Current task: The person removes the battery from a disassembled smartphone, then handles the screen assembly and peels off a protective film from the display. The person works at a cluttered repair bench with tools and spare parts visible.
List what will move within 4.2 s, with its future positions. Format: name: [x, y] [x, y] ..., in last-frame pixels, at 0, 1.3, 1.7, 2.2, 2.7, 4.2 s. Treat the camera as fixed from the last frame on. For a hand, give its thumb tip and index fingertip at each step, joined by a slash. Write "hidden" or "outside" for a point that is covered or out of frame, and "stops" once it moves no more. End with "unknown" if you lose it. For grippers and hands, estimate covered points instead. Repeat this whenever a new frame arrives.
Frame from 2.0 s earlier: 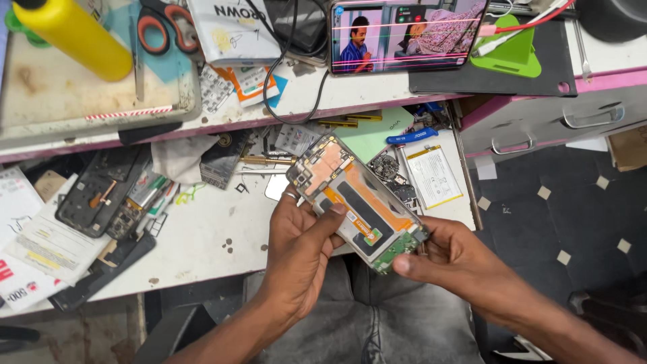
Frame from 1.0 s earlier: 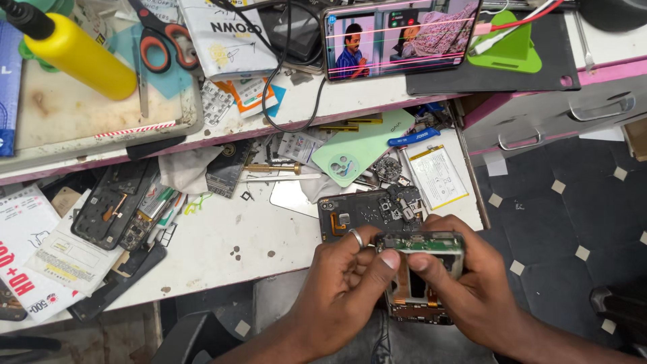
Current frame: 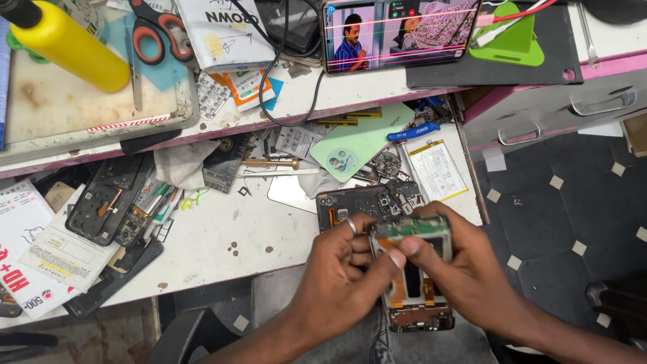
disassembled smartphone with black screen: [414, 273] [401, 257] [397, 252] [395, 257] [382, 245] [374, 242]
left hand: [398, 256]/[399, 244] [360, 210]/[436, 231] [368, 219]/[417, 227] [373, 226]/[416, 233] [354, 212]/[404, 227] [391, 234]/[376, 207]
right hand: [409, 245]/[407, 234] [430, 218]/[426, 189] [405, 236]/[409, 214] [408, 241]/[415, 228] [413, 249]/[415, 229] [441, 208]/[429, 181]

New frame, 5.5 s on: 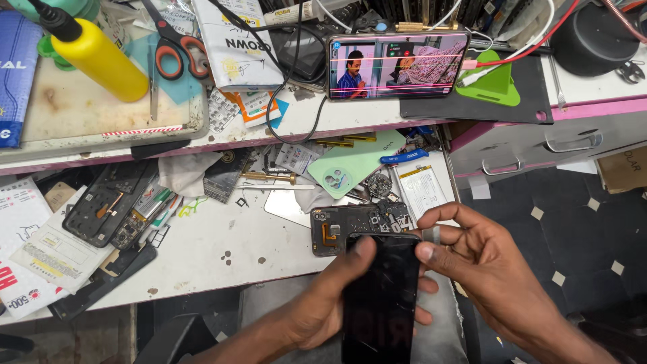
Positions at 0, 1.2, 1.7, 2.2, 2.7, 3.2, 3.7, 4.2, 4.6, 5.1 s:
disassembled smartphone with black screen: [381, 299] [378, 315] [377, 317] [383, 309] [383, 316] [379, 323] [368, 316] [361, 307] [358, 301] [358, 299]
small metal razor blade: [431, 237] [437, 275] [441, 286] [437, 295] [444, 292] [437, 275] [413, 257] [400, 247] [392, 245] [388, 241]
left hand: [357, 240]/[416, 255] [335, 254]/[425, 291] [336, 259]/[431, 297] [338, 258]/[434, 299] [335, 259]/[432, 300] [332, 248]/[425, 282] [322, 227]/[413, 277] [312, 221]/[386, 250] [309, 218]/[380, 243] [308, 213]/[378, 226]
right hand: [423, 249]/[415, 228] [452, 284]/[453, 265] [458, 299]/[456, 277] [449, 313]/[451, 295] [464, 303]/[459, 286] [453, 278]/[445, 262] [430, 266]/[418, 241] [413, 261]/[401, 231] [406, 259]/[397, 231] [398, 261]/[396, 233]

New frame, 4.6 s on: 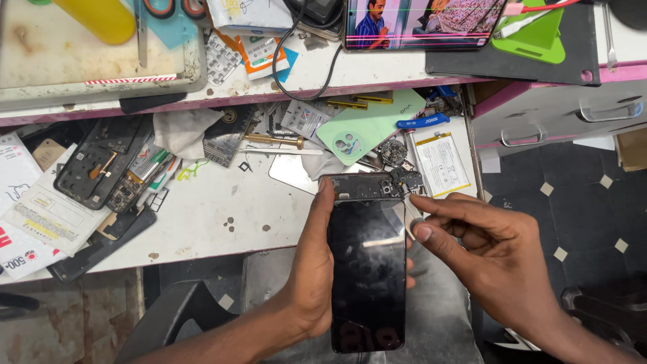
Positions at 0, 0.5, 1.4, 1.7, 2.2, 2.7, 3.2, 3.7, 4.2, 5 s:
disassembled smartphone with black screen: [369, 275] [369, 273] [364, 272] [364, 269] [364, 268] [357, 261] [355, 258] [350, 255] [350, 255] [342, 249]
small metal razor blade: [409, 218] [406, 214] [403, 216] [406, 214] [412, 216] [400, 227] [393, 232] [388, 235] [388, 238] [382, 243]
left hand: [321, 183]/[397, 215] [321, 178]/[396, 197] [321, 179]/[393, 200] [324, 178]/[394, 196] [324, 174]/[396, 200] [315, 168]/[386, 182] [310, 169]/[376, 177] [307, 166]/[372, 179] [305, 165]/[370, 174] [291, 159]/[364, 176]
right hand: [424, 234]/[416, 204] [415, 236]/[414, 206] [419, 229]/[413, 208] [421, 228]/[415, 201] [431, 226]/[424, 199] [417, 240]/[408, 213] [408, 245]/[399, 216] [403, 250]/[394, 222] [401, 253]/[393, 226] [396, 259]/[389, 230]

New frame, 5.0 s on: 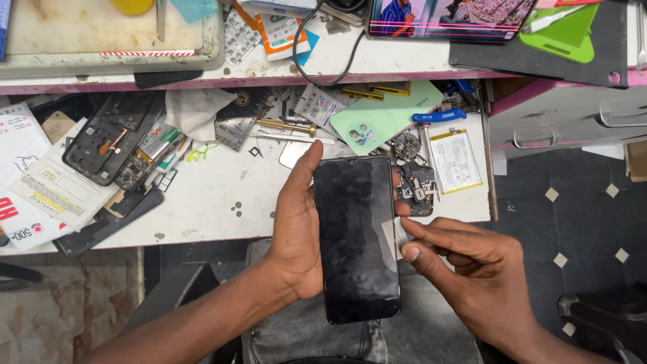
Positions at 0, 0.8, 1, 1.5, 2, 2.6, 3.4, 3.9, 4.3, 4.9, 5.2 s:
disassembled smartphone with black screen: [358, 240] [361, 236] [360, 236] [362, 234] [366, 241] [371, 243] stops
small metal razor blade: [396, 237] [401, 240] [401, 241] [404, 240] [406, 246] stops
left hand: [313, 145]/[386, 166] [316, 137]/[389, 159] [316, 135]/[391, 158] [315, 135]/[394, 161] [323, 138]/[402, 175] [331, 150]/[403, 181] stops
right hand: [410, 254]/[405, 225] [414, 255]/[409, 226] [415, 257]/[411, 228] [418, 257]/[416, 229] [418, 250]/[412, 235] [422, 248]/[414, 240] stops

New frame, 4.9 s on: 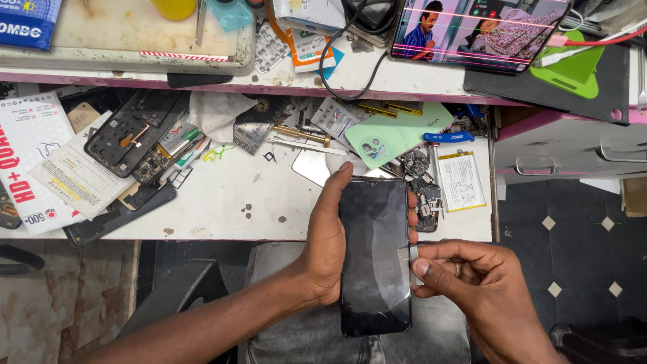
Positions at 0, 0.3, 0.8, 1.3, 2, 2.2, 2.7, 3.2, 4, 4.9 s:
disassembled smartphone with black screen: [375, 258] [374, 257] [373, 256] [374, 258] [374, 255] [374, 255] [373, 255] [370, 253] [349, 218] [342, 204]
small metal razor blade: [410, 267] [410, 265] [409, 264] [410, 266] [410, 263] [410, 265] [409, 265] [408, 260] [395, 272] [396, 256]
left hand: [347, 168]/[408, 198] [345, 167]/[408, 198] [347, 168]/[408, 198] [344, 168]/[406, 199] [345, 168]/[405, 199] [345, 168]/[405, 198] [345, 167]/[406, 201] [342, 163]/[403, 197] [300, 131]/[376, 156] [279, 126]/[355, 140]
right hand: [423, 266]/[414, 257] [421, 266]/[413, 255] [420, 266]/[412, 255] [421, 267]/[412, 256] [421, 265]/[412, 256] [421, 266]/[412, 255] [420, 266]/[411, 256] [420, 262]/[411, 253] [413, 273]/[403, 259] [402, 272]/[406, 264]

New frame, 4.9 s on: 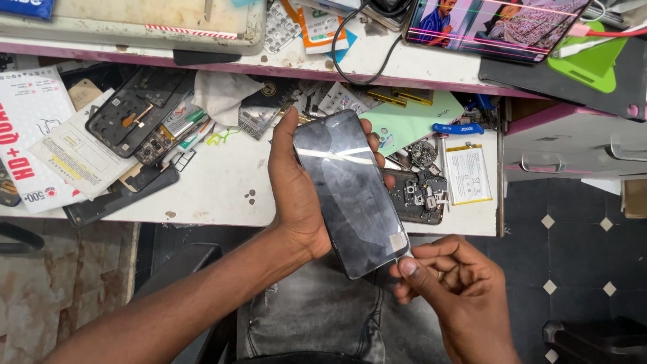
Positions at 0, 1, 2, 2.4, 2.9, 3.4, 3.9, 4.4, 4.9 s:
disassembled smartphone with black screen: [351, 194] [352, 195] [358, 193] [363, 201] [387, 169] [456, 195] [431, 218] [424, 212] [419, 199]
small metal razor blade: [401, 249] [387, 259] [369, 270] [371, 272] [420, 231] [533, 175] [483, 191] [457, 203] [443, 206]
left hand: [289, 109]/[367, 128] [286, 117]/[360, 134] [290, 121]/[363, 127] [309, 132]/[371, 137] [289, 105]/[370, 107] [367, 126]/[452, 152] [392, 171]/[455, 200] [384, 166]/[448, 197] [379, 160]/[432, 181]
right hand: [408, 265]/[411, 257] [393, 277]/[396, 270] [375, 279]/[358, 298] [372, 280]/[350, 301] [415, 243]/[395, 242] [532, 191]/[504, 200] [501, 205]/[498, 187] [474, 221]/[473, 202] [462, 226]/[461, 205]

